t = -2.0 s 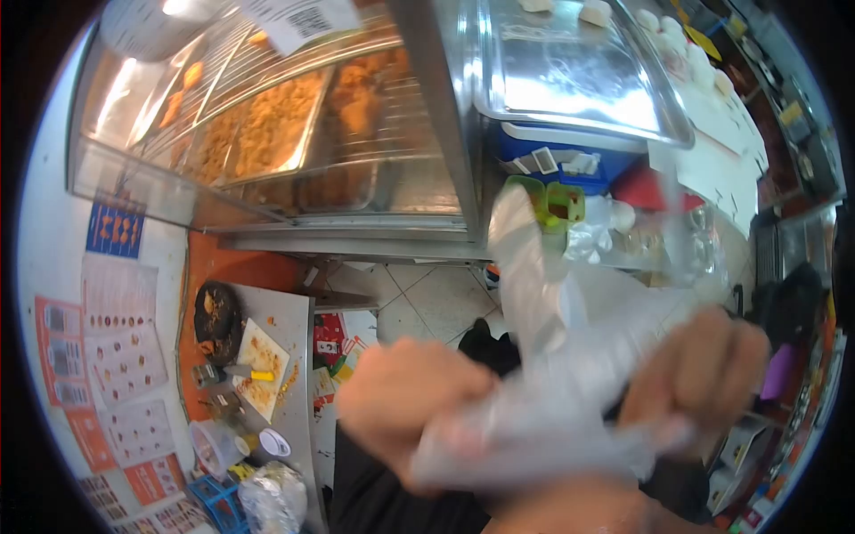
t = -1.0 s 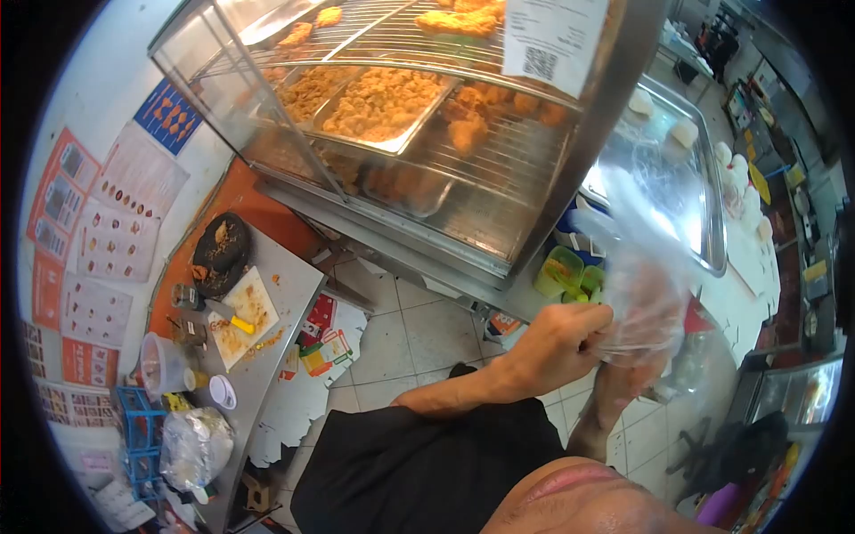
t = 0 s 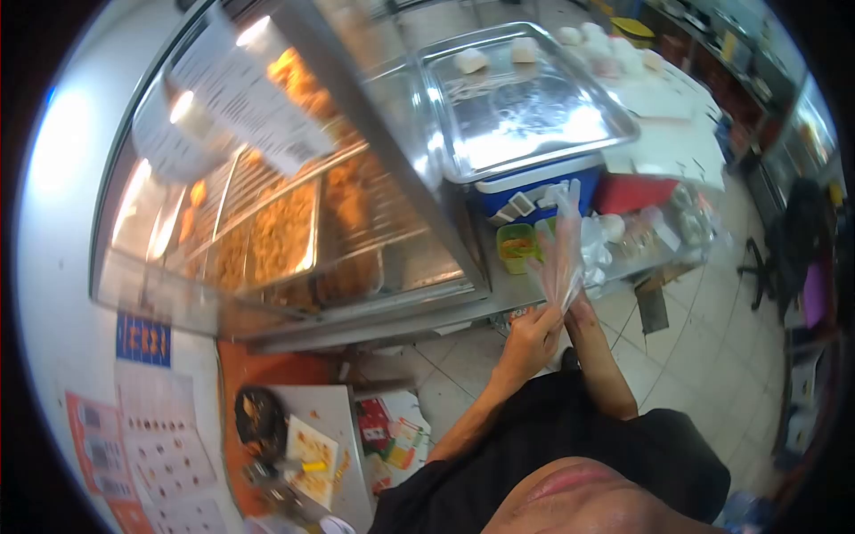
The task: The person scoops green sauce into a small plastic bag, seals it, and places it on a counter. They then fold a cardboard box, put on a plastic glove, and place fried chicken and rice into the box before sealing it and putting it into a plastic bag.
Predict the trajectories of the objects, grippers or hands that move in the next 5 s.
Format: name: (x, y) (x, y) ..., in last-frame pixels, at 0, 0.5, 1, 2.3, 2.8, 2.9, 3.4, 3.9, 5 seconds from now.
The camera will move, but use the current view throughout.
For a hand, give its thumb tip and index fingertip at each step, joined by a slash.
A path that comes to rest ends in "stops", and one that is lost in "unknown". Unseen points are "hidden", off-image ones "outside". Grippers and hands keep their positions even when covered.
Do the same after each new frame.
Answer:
paper-wrapped rice ball: hidden hidden hidden hidden hidden hidden (573, 1) (542, 265) (334, 529)
left hand: (560, 315)/(555, 319) (579, 342)/(582, 339) (566, 353)/(574, 339) (311, 255)/(275, 262) (357, 359)/(344, 359) (358, 375)/(346, 376) (316, 362)/(307, 360) (185, 301)/(178, 307) outside
right hand: (570, 223)/(557, 210) (586, 223)/(546, 214) (547, 224)/(511, 228) (521, 8)/(511, 30) outside outside (588, 8)/outside (534, 241)/(553, 201) (312, 523)/(327, 531)

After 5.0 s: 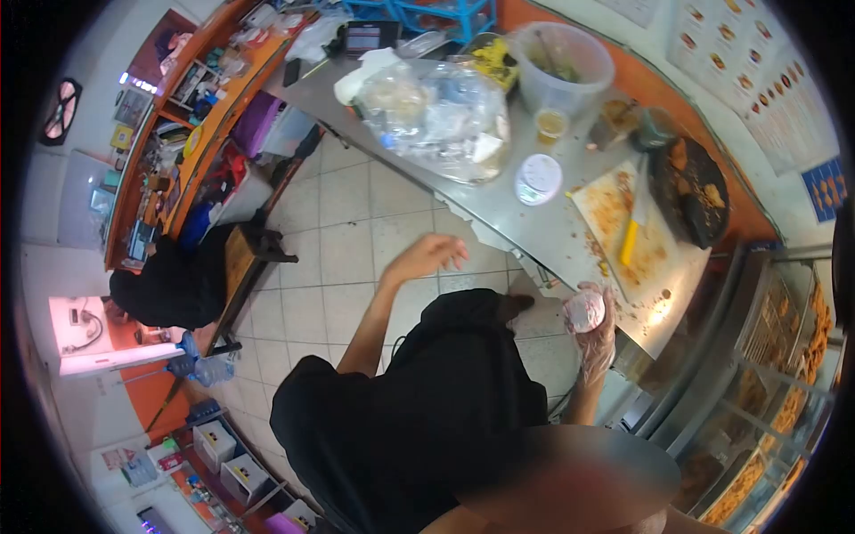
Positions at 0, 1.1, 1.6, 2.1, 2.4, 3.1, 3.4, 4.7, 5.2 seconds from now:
paper-wrapped rice ball: (584, 311) (354, 104) hidden hidden hidden hidden hidden hidden hidden
dark stone pestle: hidden hidden (692, 216) (692, 216) (692, 216) (692, 216) (692, 216) (690, 207) (682, 191)
left hand: (459, 237)/(463, 251) (339, 93)/(341, 90) (416, 110)/(441, 119) (620, 308)/(620, 304) (689, 328)/(692, 326) (678, 275)/(658, 288) (691, 271)/(673, 285) (584, 209)/(572, 231) (581, 206)/(571, 226)
right hand: (611, 285)/(584, 282) (344, 95)/(352, 84) (531, 132)/(566, 143) (676, 284)/(694, 297) (753, 291)/(758, 291) (829, 307)/(834, 317) unknown

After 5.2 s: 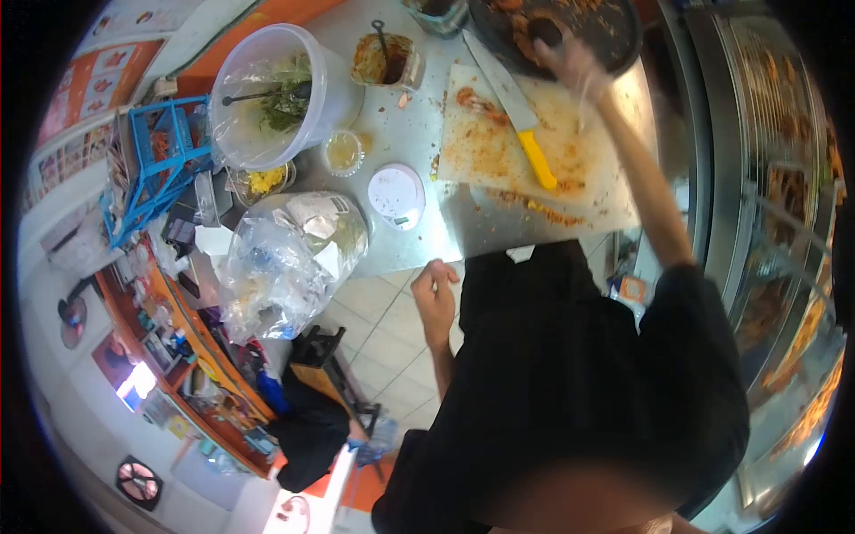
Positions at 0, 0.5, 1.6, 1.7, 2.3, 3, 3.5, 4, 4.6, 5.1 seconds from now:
fried chicken piece: (526, 35) (526, 35) (526, 35) (526, 35) (194, 298) (240, 270) stops
dark stone pestle: (546, 33) (554, 11) hidden hidden hidden hidden hidden hidden (584, 51) (584, 51)
left hand: (440, 258)/(451, 276) (441, 255)/(454, 275) (386, 343)/(408, 346) (370, 351)/(391, 353) (267, 339)/(286, 342) (248, 317)/(265, 322) (270, 331)/(284, 335) (252, 319)/(267, 324) (226, 338)/(202, 336) (480, 349)/(487, 338)
right hand: (541, 33)/(559, 9) (532, 12)/outside (514, 26)/(526, 25) (528, 11)/(525, 7) (205, 299)/(197, 285) (186, 180)/(184, 175) (184, 166)/(178, 160) (187, 220)/(176, 217) (165, 279)/(161, 258) (518, 251)/(525, 234)

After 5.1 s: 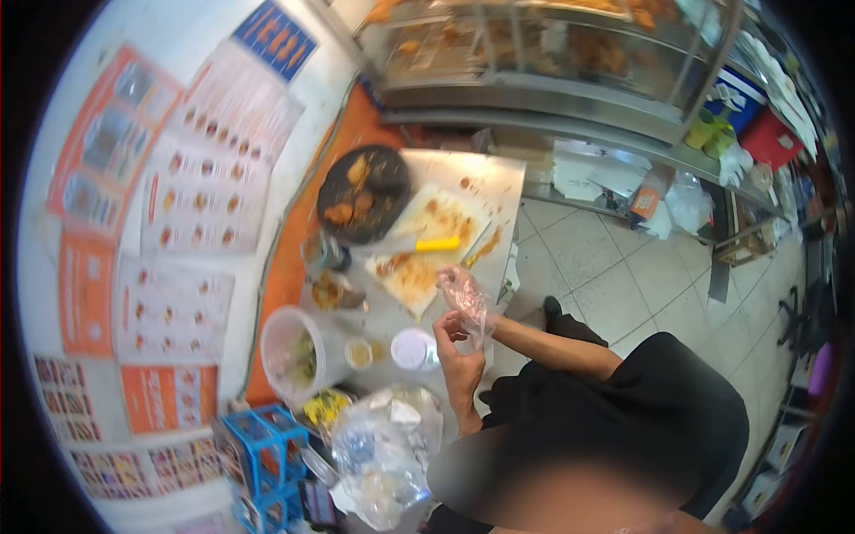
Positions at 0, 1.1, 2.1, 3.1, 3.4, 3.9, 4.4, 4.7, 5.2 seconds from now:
red and white cardboard box: (365, 505) (365, 505) (365, 505) (365, 505) (392, 480) outside stops
left hand: (479, 327)/(458, 312) (379, 291)/(365, 296) (498, 462)/(494, 459) outside (371, 530)/(377, 527) outside outside outside outside
right hand: (439, 273)/(439, 266) (696, 29)/(713, 41) (441, 257)/(435, 247) (370, 526)/(365, 524) (367, 471)/(370, 458) outside (392, 521)/(393, 516) (385, 530)/(387, 520) (376, 533)/(381, 526)

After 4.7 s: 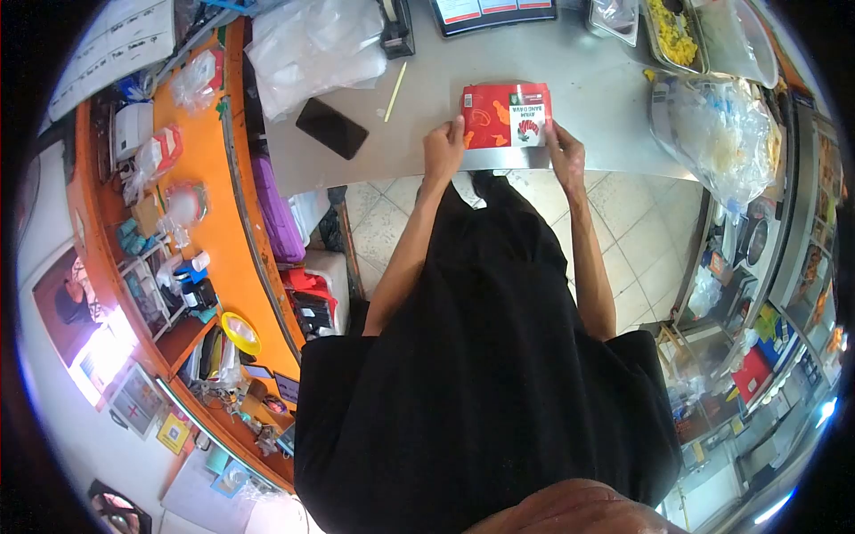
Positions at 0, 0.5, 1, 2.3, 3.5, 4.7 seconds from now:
red and white cardboard box: (506, 116) (507, 119) (502, 113) (522, 125) (485, 152) (449, 95)
left hand: (468, 121)/(457, 121) (481, 115)/(469, 104) (493, 86)/(491, 74) (507, 122)/(500, 87) (447, 170)/(468, 97) (300, 76)/(284, 69)
right hand: (544, 127)/(548, 120) (550, 118)/(546, 116) (523, 89)/(525, 78) (413, 60)/(416, 60) (502, 102)/(508, 95) (317, 52)/(307, 48)

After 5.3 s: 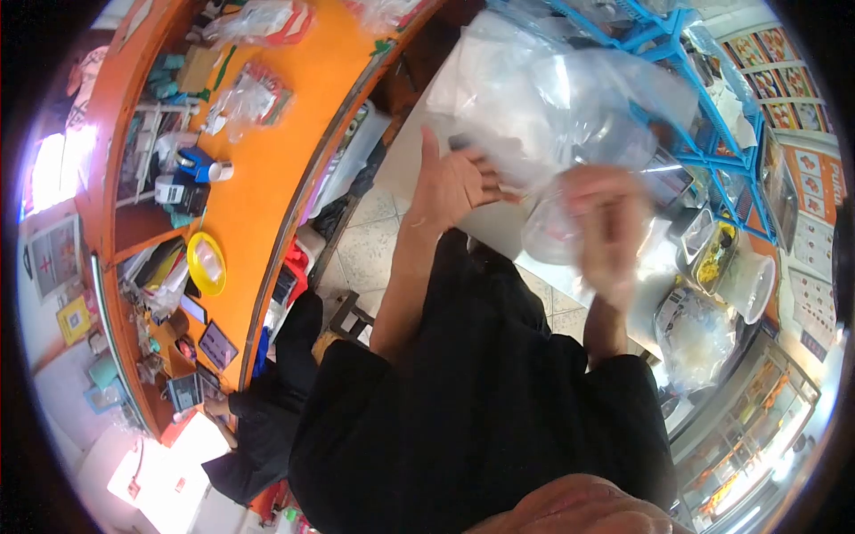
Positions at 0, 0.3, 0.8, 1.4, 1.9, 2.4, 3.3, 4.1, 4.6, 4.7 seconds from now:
clear plastic carrier bag: (594, 133) (471, 279) (353, 377) (282, 343) (288, 355) (292, 356) (268, 362) (563, 313) (531, 144) (555, 122)
left hand: (470, 133)/(509, 139) (442, 275)/(449, 247) (313, 386)/(317, 372) (281, 362)/(284, 359) (284, 356)/(289, 355) (276, 358)/(277, 358) (254, 372)/(245, 376) (503, 268)/(500, 266) (440, 107)/(440, 105) (488, 96)/(486, 90)
right hand: (568, 190)/(575, 183) (463, 300)/(467, 291) (354, 336)/(354, 337) (295, 358)/(295, 356) (288, 361)/(291, 357) (306, 332)/(307, 328) (284, 386)/(298, 388) (592, 355)/(600, 368) (600, 249)/(636, 214) (572, 234)/(592, 186)

